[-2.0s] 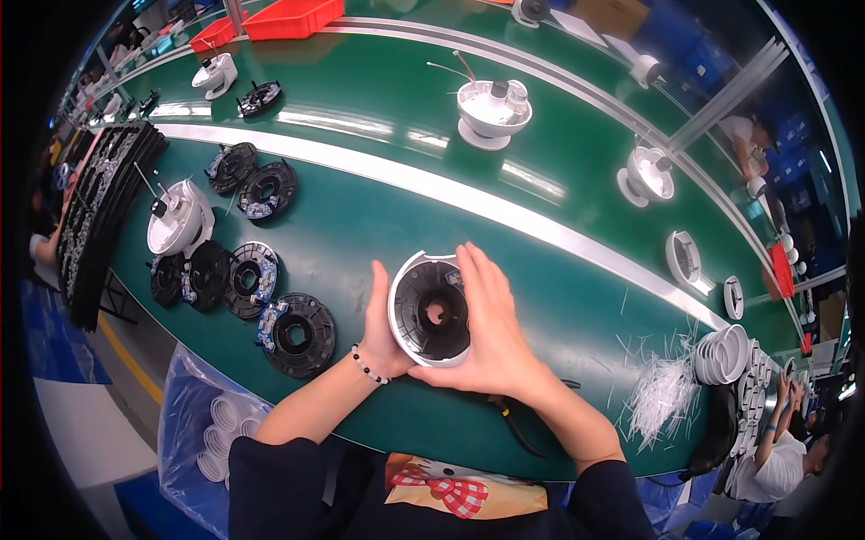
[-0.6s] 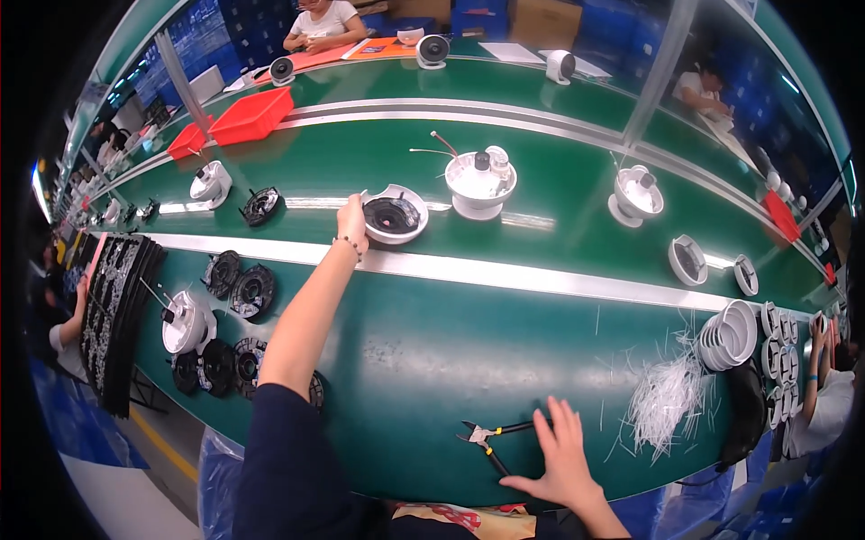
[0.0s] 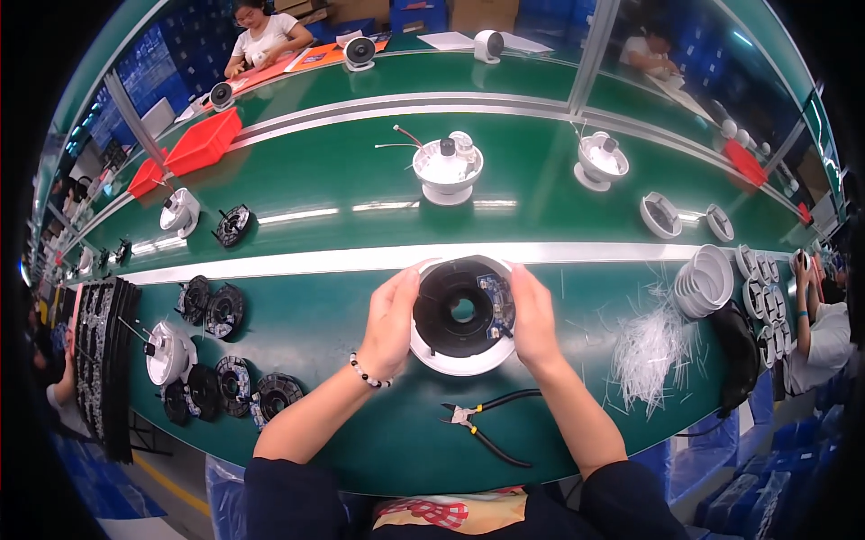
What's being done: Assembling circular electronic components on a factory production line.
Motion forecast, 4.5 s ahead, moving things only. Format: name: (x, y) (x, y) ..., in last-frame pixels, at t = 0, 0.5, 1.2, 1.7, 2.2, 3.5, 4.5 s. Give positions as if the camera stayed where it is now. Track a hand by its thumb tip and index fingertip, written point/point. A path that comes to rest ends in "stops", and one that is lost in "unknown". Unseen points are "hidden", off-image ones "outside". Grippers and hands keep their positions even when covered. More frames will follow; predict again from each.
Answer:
white housing with black insert: (464, 315) (431, 316) (341, 326) (331, 312) (359, 323) (402, 200) (424, 196)
black and yellow cutting pliers: (480, 421) (480, 421) (480, 421) (480, 421) (480, 421) (439, 419) (527, 293)
white round base with wires: (447, 169) (447, 169) (447, 169) (447, 169) (447, 169) (447, 169) (488, 308)
left hand: (415, 268)/(442, 259) (396, 271)/(417, 267) (336, 283)/(393, 268) (343, 312)/(384, 289) (374, 314)/(402, 276) (414, 179)/(395, 189) (452, 322)/(444, 305)
right hand: (518, 264)/(487, 260) (483, 285)/(494, 246) (369, 380)/(393, 263) (364, 363)/(383, 255) (425, 273)/(420, 264) (457, 454)/(459, 408) (570, 328)/(558, 282)

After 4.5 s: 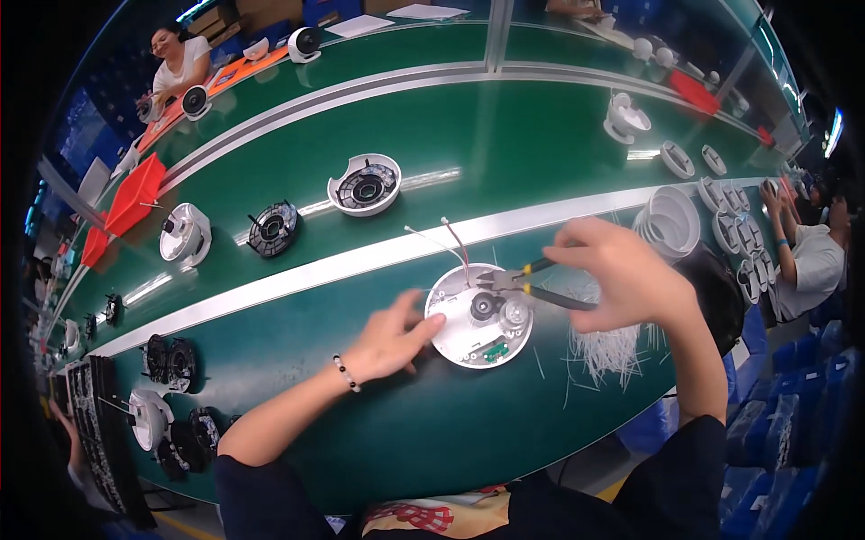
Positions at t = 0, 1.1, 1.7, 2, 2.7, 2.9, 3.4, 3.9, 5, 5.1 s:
white housing with black insert: (365, 185) (365, 185) (365, 185) (365, 185) (365, 185) (410, 185) (432, 185) (361, 214) (210, 353) (206, 354)
black and yellow cutting pliers: (524, 281) (460, 447) (418, 421) stops
white round base with wires: (478, 316) (380, 350) (515, 158) (553, 176) stops
black disc with circuit board: (273, 228) (273, 228) (273, 228) (273, 228) (258, 276) (218, 326) (216, 338) (237, 329) stops
left hand: (439, 323)/(425, 302) (422, 288)/(412, 255) (515, 161)/(519, 167) (460, 172)/(449, 164) (311, 272)/(320, 239) (261, 320)/(266, 289) (270, 326)/(249, 295) (342, 300)/(328, 270) (247, 284)/(306, 251) (242, 291)/(302, 252)
right hand: (583, 308)/(557, 254) (520, 452)/(501, 414) (460, 448)/(431, 410) (451, 447)/(430, 410) (474, 216)/(468, 179) (484, 202)/(477, 191) (487, 195)/(482, 180) (445, 205)/(444, 192) (306, 359)/(296, 241) (303, 359)/(293, 240)

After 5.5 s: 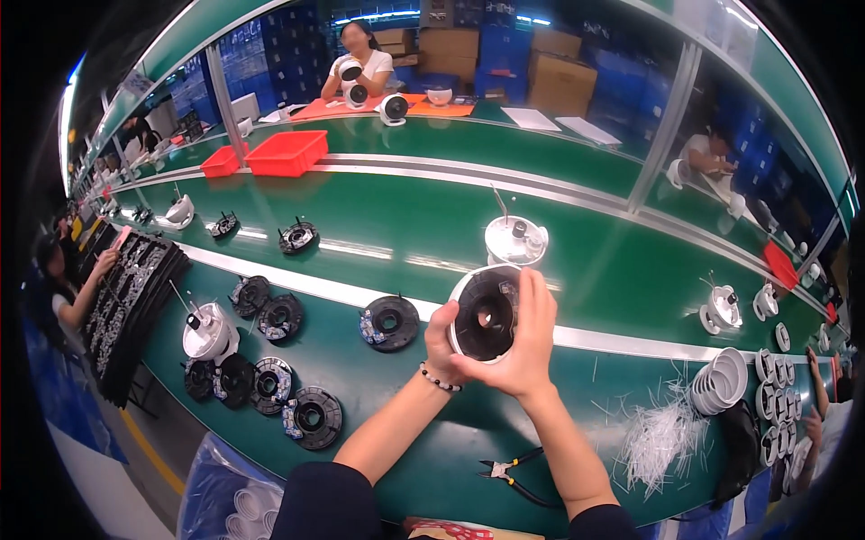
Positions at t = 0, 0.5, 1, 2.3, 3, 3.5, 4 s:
white housing with black insert: (487, 315) (463, 300) (404, 248) (485, 265) stops
black and yellow cutting pliers: (516, 472) (516, 472) (516, 472) (558, 381) (619, 421) (490, 494) (469, 481)
white round base with wires: (516, 243) (516, 243) (516, 243) (519, 396) (520, 401) (520, 401) (596, 295)
left hand: (447, 298)/(495, 283) (428, 276)/(459, 276) (378, 229)/(376, 227) (481, 379)/(480, 369) (502, 334)/(508, 328) (494, 359)/(490, 322) (585, 290)/(582, 293)
right hand: (455, 355)/(526, 271) (490, 447)/(526, 376) (503, 508)/(528, 451) (589, 406)/(578, 369) (628, 448)/(631, 409) (514, 514)/(510, 481) (492, 504)/(486, 469)

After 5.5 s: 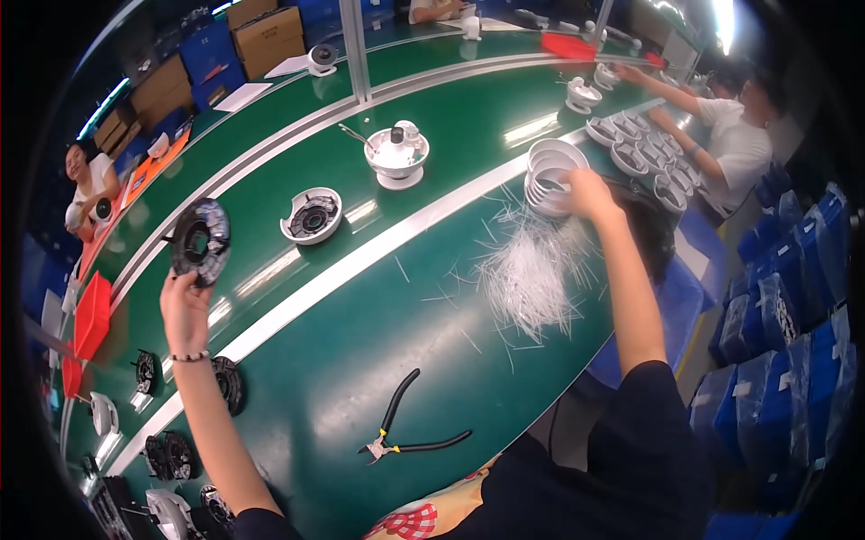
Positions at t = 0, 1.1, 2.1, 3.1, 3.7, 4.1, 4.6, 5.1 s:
black disc with circuit board: (200, 243) (197, 331) (236, 360) (244, 358) (272, 340) (271, 264) stops
black disc with circuit board: (145, 371) (145, 371) (145, 371) (145, 371) (145, 371) (145, 371) (145, 371) (211, 311)
white plastic ring: (556, 169) (331, 349) (243, 357) (247, 356) (273, 339) (273, 263) stops
white plastic ring: hidden (518, 185) (518, 185) (518, 185) (518, 185) (518, 185) (559, 184) (355, 329)
left hand: (191, 274)/(190, 256) (240, 341)/(203, 327) (228, 344)/(259, 314) (218, 342)/(268, 305) (260, 316)/(288, 302) (251, 257)/(271, 253) (241, 259)/(237, 256) (224, 295)/(218, 294)
right hand: (570, 194)/(566, 185) (372, 371)/(322, 318) (292, 401)/(244, 294) (282, 386)/(256, 288) (309, 375)/(278, 285) (408, 234)/(409, 190) (577, 158)/(578, 153) (411, 298)/(388, 264)

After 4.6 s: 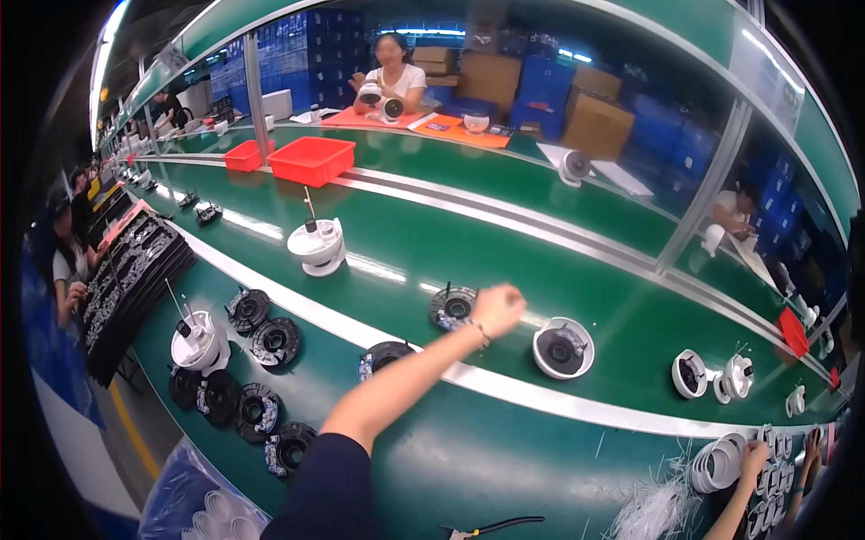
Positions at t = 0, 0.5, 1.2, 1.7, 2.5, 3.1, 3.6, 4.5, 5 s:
black disc with circuit board: (454, 308) (475, 316) (540, 368) (529, 375) (534, 402) (528, 411) (524, 396) (513, 397) (533, 417)
white plastic ring: (727, 459) (566, 454) (534, 459) (570, 435) (568, 406) (539, 408) (523, 395) (511, 394) (532, 415)
left hand: (522, 300)/(516, 292) (469, 299)/(460, 289) (522, 380)/(518, 349) (519, 388)/(511, 353) (516, 433)/(538, 378) (504, 378)/(541, 373) (476, 347)/(539, 355) (478, 343)/(543, 361) (526, 396)/(553, 396)
right hand: (752, 448)/(755, 444) (608, 466)/(620, 430) (526, 500)/(549, 426) (559, 462)/(598, 404) (536, 441)/(610, 365) (505, 451)/(588, 371) (494, 447)/(588, 356) (490, 448)/(571, 352) (505, 452)/(564, 378)

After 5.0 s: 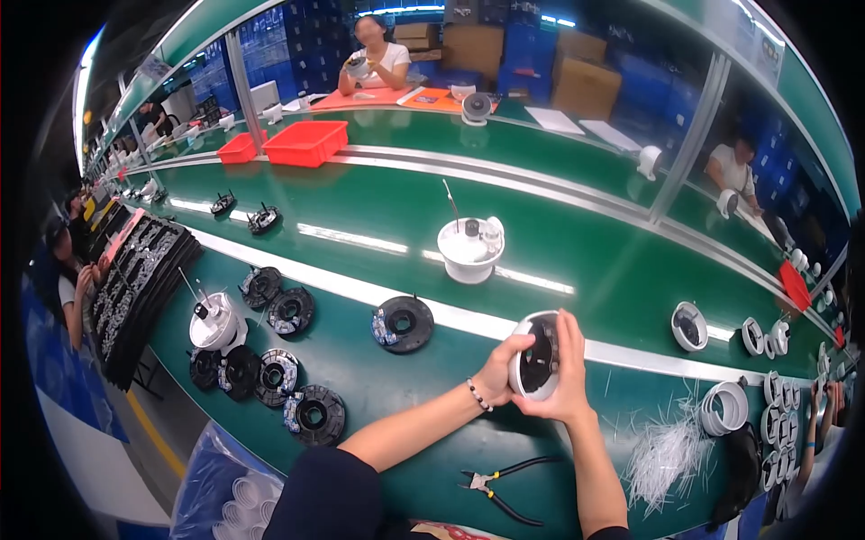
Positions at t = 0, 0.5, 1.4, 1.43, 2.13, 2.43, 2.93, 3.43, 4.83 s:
black and yellow cutting pliers: (496, 485) (496, 485) (523, 477) (530, 475) (600, 434) (585, 427) (590, 441) (641, 514) (469, 461)
white round base with wires: (470, 248) (470, 248) (507, 255) (509, 255) (548, 433) (550, 432) (556, 435) (570, 429) (570, 429)
black disc with circuit board: (539, 356) (561, 349) (618, 300) stops
white plastic ring: (538, 356) (561, 349) (618, 300) stops
left hand: (530, 333)/(556, 334) (567, 320)/(587, 322) (518, 258)/(510, 267) (517, 261)/(509, 265) (495, 472)/(497, 480) (537, 401)/(541, 391) (544, 402)/(542, 398) (652, 369)/(655, 363) (436, 239)/(442, 231)
right hand: (516, 392)/(564, 314) (544, 383)/(599, 327) (542, 503)/(551, 467) (549, 501)/(561, 466) (626, 467)/(636, 420) (612, 461)/(622, 418) (621, 472)/(627, 433) (640, 529)/(658, 482) (717, 430)/(719, 419)

